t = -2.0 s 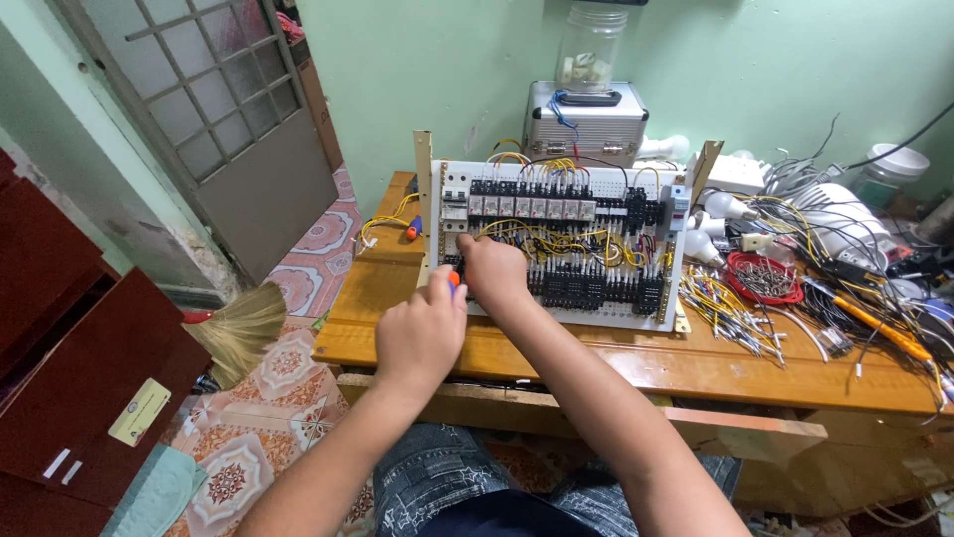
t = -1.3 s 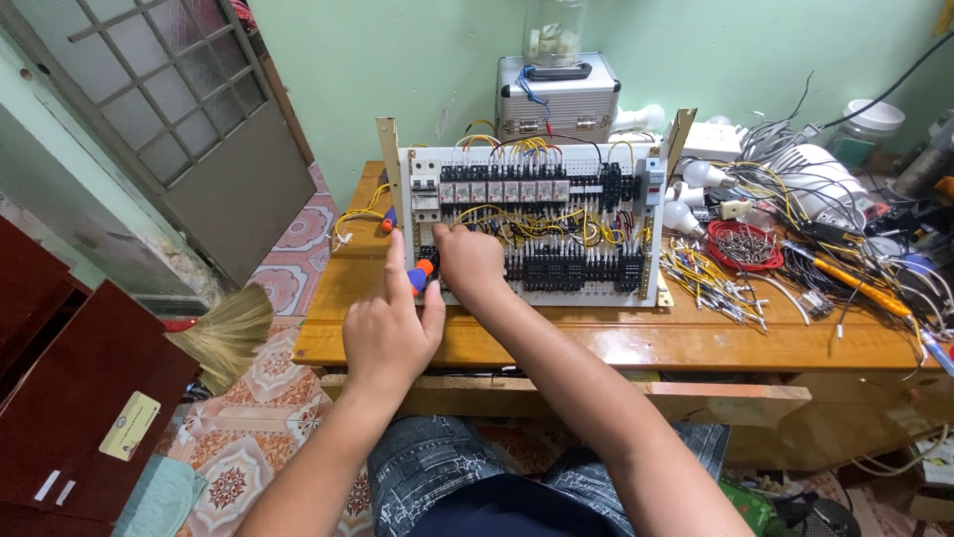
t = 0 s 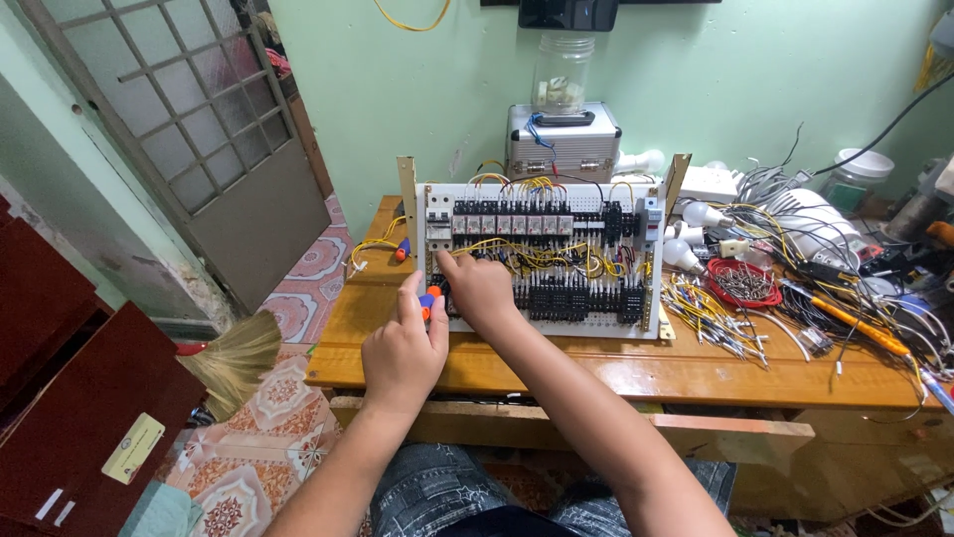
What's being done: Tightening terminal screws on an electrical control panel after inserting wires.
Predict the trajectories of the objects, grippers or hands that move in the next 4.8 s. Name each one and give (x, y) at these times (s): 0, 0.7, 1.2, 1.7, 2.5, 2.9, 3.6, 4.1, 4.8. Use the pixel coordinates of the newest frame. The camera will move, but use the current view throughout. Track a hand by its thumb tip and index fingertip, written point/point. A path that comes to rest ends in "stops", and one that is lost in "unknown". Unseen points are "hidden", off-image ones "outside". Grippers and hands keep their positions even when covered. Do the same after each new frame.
blue and orange screwdriver: (429, 298) (439, 303) (542, 327) (573, 310) (600, 309) (594, 304) (584, 296) (578, 301) (590, 318)
yellow wire with white ends: (492, 245) (683, 252) (653, 297) (631, 278) (617, 237) (598, 231) (592, 230) (632, 216) (802, 410)
left hand: (441, 306)/(419, 277) (447, 315)/(439, 287) (547, 354)/(539, 332) (579, 337)/(584, 324) (608, 309)/(602, 316) (614, 318)/(601, 292) (624, 323)/(610, 272) (595, 323)/(601, 287) (597, 328)/(593, 308)
right hand: (458, 275)/(445, 261) (751, 240)/(750, 235) (736, 331)/(749, 328) (626, 312)/(619, 305) (570, 281)/(565, 274) (571, 289)/(568, 279) (576, 278)/(572, 273) (609, 280)/(601, 275) outside/(932, 405)

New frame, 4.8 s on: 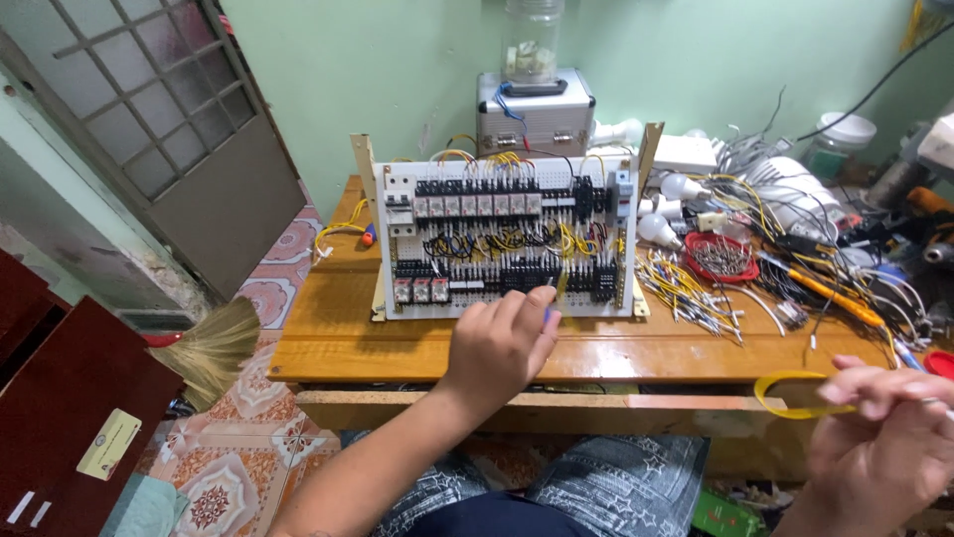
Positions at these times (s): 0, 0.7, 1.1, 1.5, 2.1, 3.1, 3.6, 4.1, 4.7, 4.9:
blue and orange screwdriver: (550, 309) (454, 331) (456, 339) (453, 341) (449, 339) (475, 318) (473, 322) (480, 321) (493, 304) (503, 265)
yellow wire with white ends: (768, 397) (781, 271) (737, 291) (740, 282) (729, 259) hidden hidden hidden hidden hidden
yellow wire with white ends: (563, 272) (563, 272) (563, 272) (563, 272) (563, 272) (518, 267) (531, 240) (524, 275) (516, 278) (548, 240)
left hand: (558, 319)/(552, 298) (458, 343)/(442, 324) (457, 351)/(444, 331) (454, 352)/(443, 334) (451, 352)/(439, 332) (478, 326)/(467, 314) (478, 331)/(466, 318) (483, 330)/(473, 319) (497, 312)/(487, 300) (507, 275)/(494, 261)
right hand: (920, 406)/(898, 390) (830, 307)/(805, 276) (762, 298)/(769, 287) (773, 293)/(770, 276) (748, 286)/(753, 276) (568, 244)/(567, 233) (572, 226)/(563, 222) (570, 267)/(572, 261) (571, 255)/(578, 244) (567, 256)/(590, 243)

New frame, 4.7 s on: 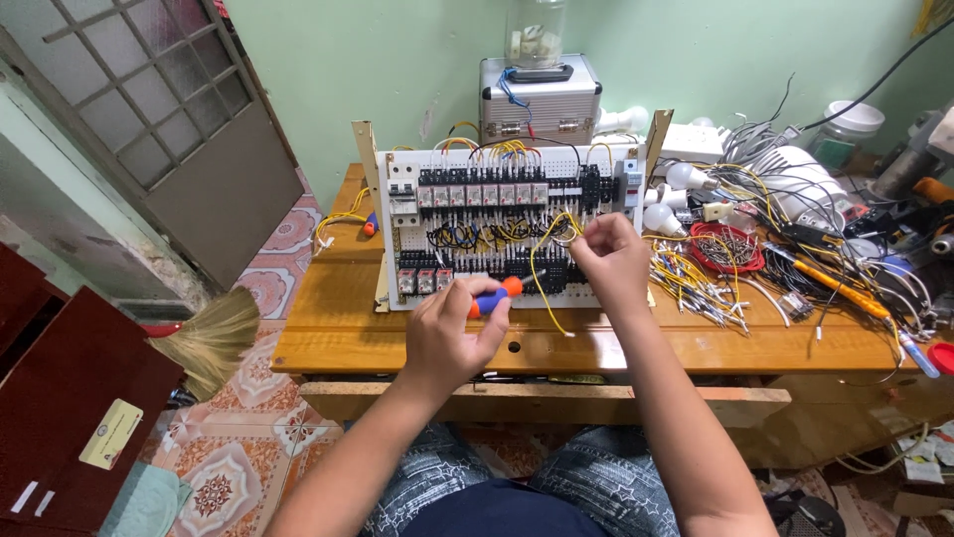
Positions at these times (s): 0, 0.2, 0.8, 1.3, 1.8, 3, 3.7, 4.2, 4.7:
blue and orange screwdriver: (501, 294) (511, 255) (521, 230) (527, 225) (566, 212) hidden hidden (457, 284) (352, 295)
yellow wire with white ends: (534, 268) (562, 227) (577, 232) (597, 262) (579, 308) (588, 316) (583, 317) (680, 373) (727, 267)
left hand: (505, 302)/(495, 290) (516, 264)/(503, 250) (524, 237)/(509, 220) (531, 232)/(515, 217) (569, 213)/(566, 205) (622, 215)/(626, 181) (613, 210)/(614, 182) (427, 282)/(428, 268) (312, 296)/(331, 294)
right hand: (577, 244)/(584, 233) (573, 244)/(596, 232) (588, 247)/(581, 248) (596, 298)/(589, 301) (578, 330)/(575, 330) (585, 325)/(581, 321) (583, 326)/(580, 319) (655, 336)/(641, 330) (716, 231)/(700, 233)

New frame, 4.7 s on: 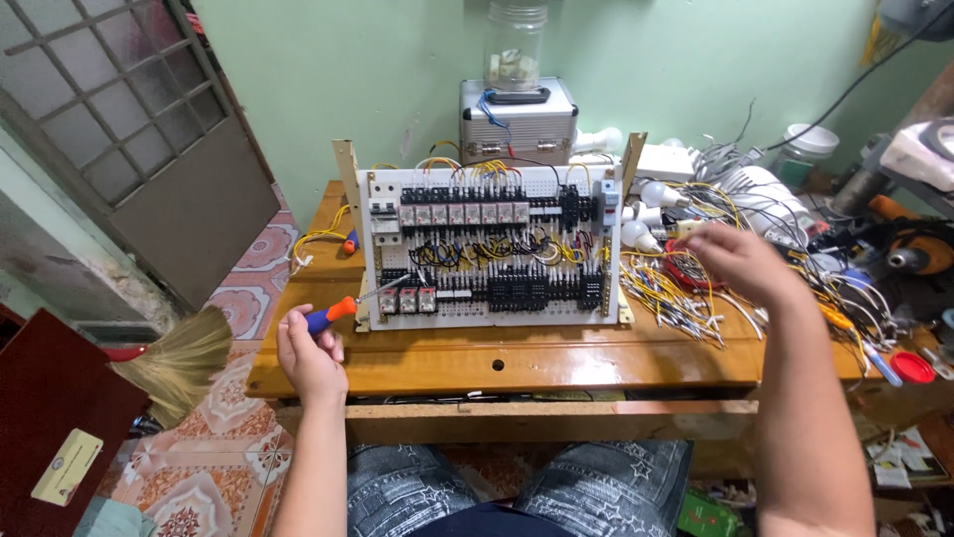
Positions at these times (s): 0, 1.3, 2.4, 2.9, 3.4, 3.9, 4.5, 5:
blue and orange screwdriver: (334, 313) (314, 294) (345, 324) (349, 335) (326, 332) (335, 321) (361, 259) (368, 256)
left hand: (292, 315)/(312, 313) (280, 298)/(302, 293) (315, 291)/(344, 298) (327, 294)/(350, 308) (282, 309)/(310, 305) (287, 309)/(304, 307) (370, 258)/(351, 258) (381, 260)/(363, 256)
right hand: (691, 248)/(676, 250) (622, 247)/(624, 245) (612, 237)/(621, 214) (612, 243)/(622, 219) (461, 287)/(452, 276) (436, 265)/(433, 259) (411, 257)/(419, 251) (411, 252)/(426, 257)

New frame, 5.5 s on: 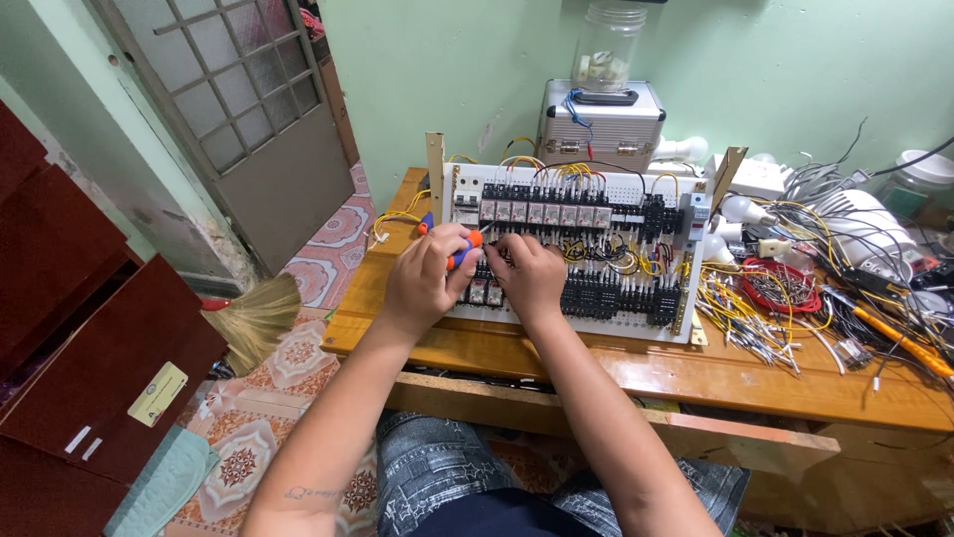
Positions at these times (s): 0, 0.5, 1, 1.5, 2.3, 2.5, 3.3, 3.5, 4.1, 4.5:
blue and orange screwdriver: (465, 248) (478, 225) hidden hidden hidden hidden (486, 221) stops
left hand: (478, 256)/(463, 250) (489, 231)/(476, 218) (499, 227)/(500, 201) (503, 209)/(494, 201) (498, 226)/(487, 194) (509, 230)/(492, 175) (492, 225)/(480, 188) (485, 230)/(491, 173) (483, 224)/(494, 175) (481, 225)/(496, 186)
right hand: (487, 245)/(500, 249) (489, 245)/(497, 245) (495, 245)/(502, 248) (499, 246)/(504, 253) (502, 249)/(507, 257) (504, 248)/(511, 260) (495, 246)/(502, 254) (499, 249)/(504, 255) (500, 250)/(503, 254) (508, 252)/(501, 248)

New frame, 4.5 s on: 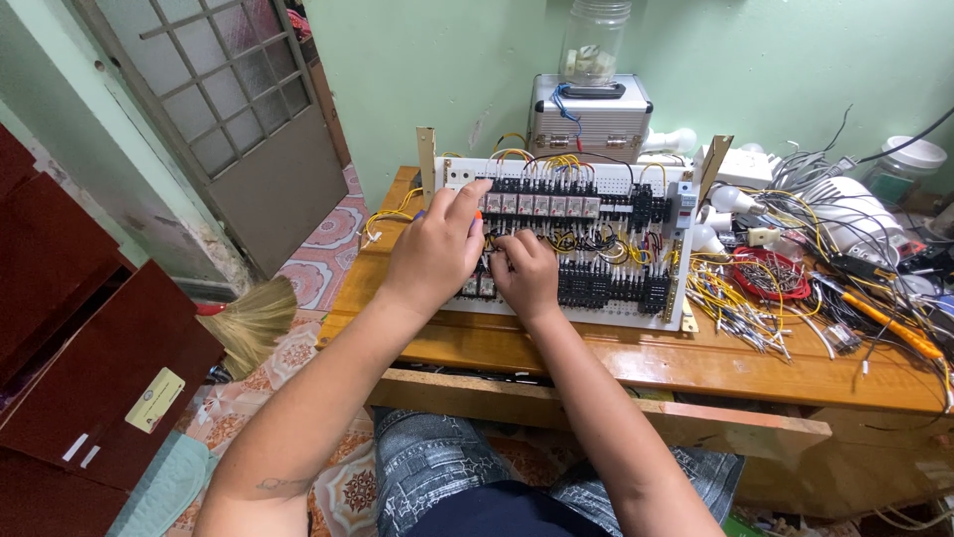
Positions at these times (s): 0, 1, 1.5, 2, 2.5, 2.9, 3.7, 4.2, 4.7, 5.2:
blue and orange screwdriver: (479, 216) (481, 214) (482, 213) (486, 218) (484, 224) (416, 249) (386, 279) (401, 282) (400, 280) (436, 248)
black wire with white ends: (493, 251) hidden hidden hidden (510, 252) (519, 238) (520, 237) (523, 245) (500, 249) (484, 243)
left hand: (474, 222)/(488, 183) (484, 223)/(491, 210) (479, 216)/(476, 169) (479, 223)/(486, 177) (486, 224)/(487, 189) (397, 245)/(389, 233) (365, 281)/(364, 275) (378, 282)/(374, 277) (379, 280)/(376, 277) (444, 249)/(433, 245)
right hand: (503, 249)/(496, 245) (490, 244)/(497, 245) (492, 242)/(496, 246) (493, 248)/(498, 249) (504, 245)/(508, 253) (539, 232)/(533, 237) (527, 256)/(530, 225) (539, 251)/(527, 243) (508, 255)/(506, 256) (480, 246)/(486, 240)

